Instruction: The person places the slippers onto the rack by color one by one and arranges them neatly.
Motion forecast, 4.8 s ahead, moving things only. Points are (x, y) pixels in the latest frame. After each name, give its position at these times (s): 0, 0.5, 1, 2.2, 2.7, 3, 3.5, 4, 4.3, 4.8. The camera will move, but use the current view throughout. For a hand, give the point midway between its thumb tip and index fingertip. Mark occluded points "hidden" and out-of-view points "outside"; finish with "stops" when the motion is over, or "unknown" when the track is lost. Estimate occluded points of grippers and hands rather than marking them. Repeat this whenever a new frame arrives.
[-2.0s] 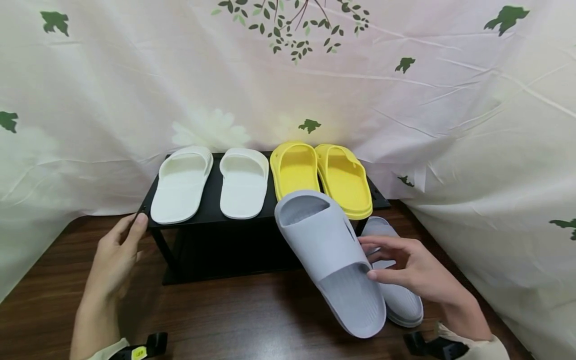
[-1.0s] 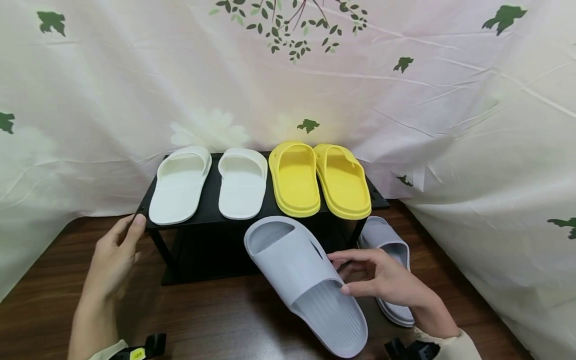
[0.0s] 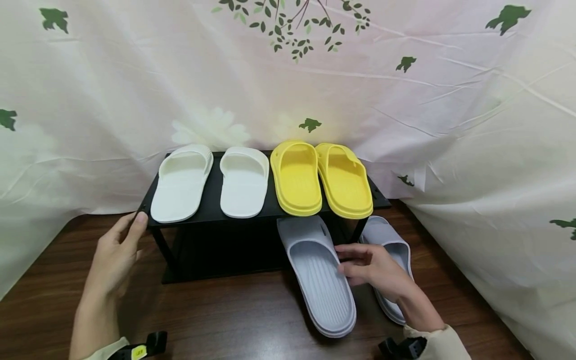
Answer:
gray slipper: (315, 268) (316, 254) (313, 246) (312, 242) stops
right hand: (342, 261) (344, 250) (338, 242) (334, 238) (342, 237) (356, 240) (411, 255) (421, 275) stops

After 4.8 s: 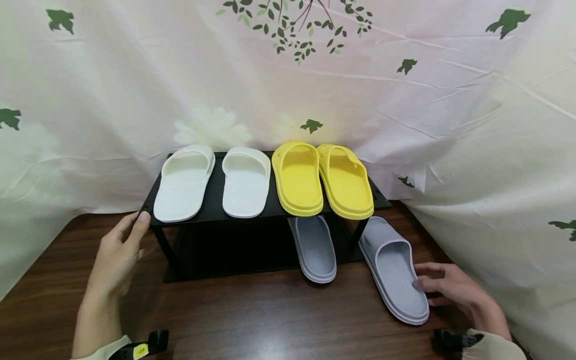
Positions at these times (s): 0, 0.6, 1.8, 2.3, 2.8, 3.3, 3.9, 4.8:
gray slipper: (394, 268) (398, 266) (407, 236) (414, 222) (417, 210) (419, 202) (416, 194) (386, 188)
right hand: (421, 277) (424, 273) (442, 255) (452, 244) (458, 236) (462, 227) (462, 218) (437, 212)

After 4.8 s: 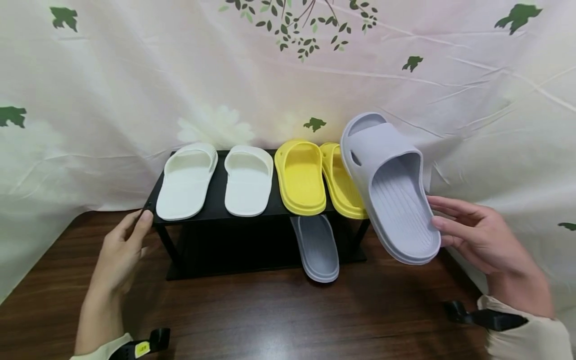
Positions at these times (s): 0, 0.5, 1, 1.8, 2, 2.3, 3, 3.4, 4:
gray slipper: (390, 188) (369, 186) (346, 193) (318, 206) (309, 210) (294, 220) (271, 232) (261, 235) (249, 242)
right hand: (442, 212) (419, 210) (397, 214) (370, 226) (361, 230) (346, 238) (323, 245) (313, 249) (304, 255)

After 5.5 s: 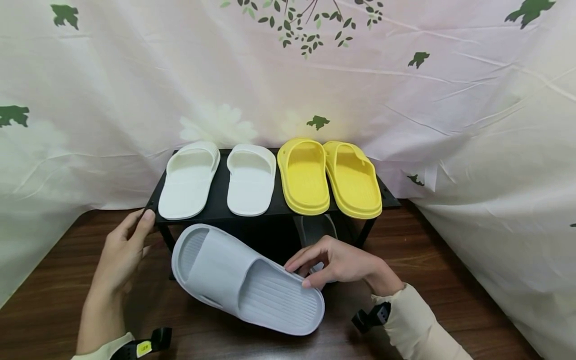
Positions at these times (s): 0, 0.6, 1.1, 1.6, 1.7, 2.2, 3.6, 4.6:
gray slipper: (247, 281) (256, 272) (266, 261) (274, 251) (275, 250) (279, 246) stops
right hand: (301, 281) (299, 275) (301, 263) (304, 255) (304, 254) (304, 251) (302, 253) (304, 257)

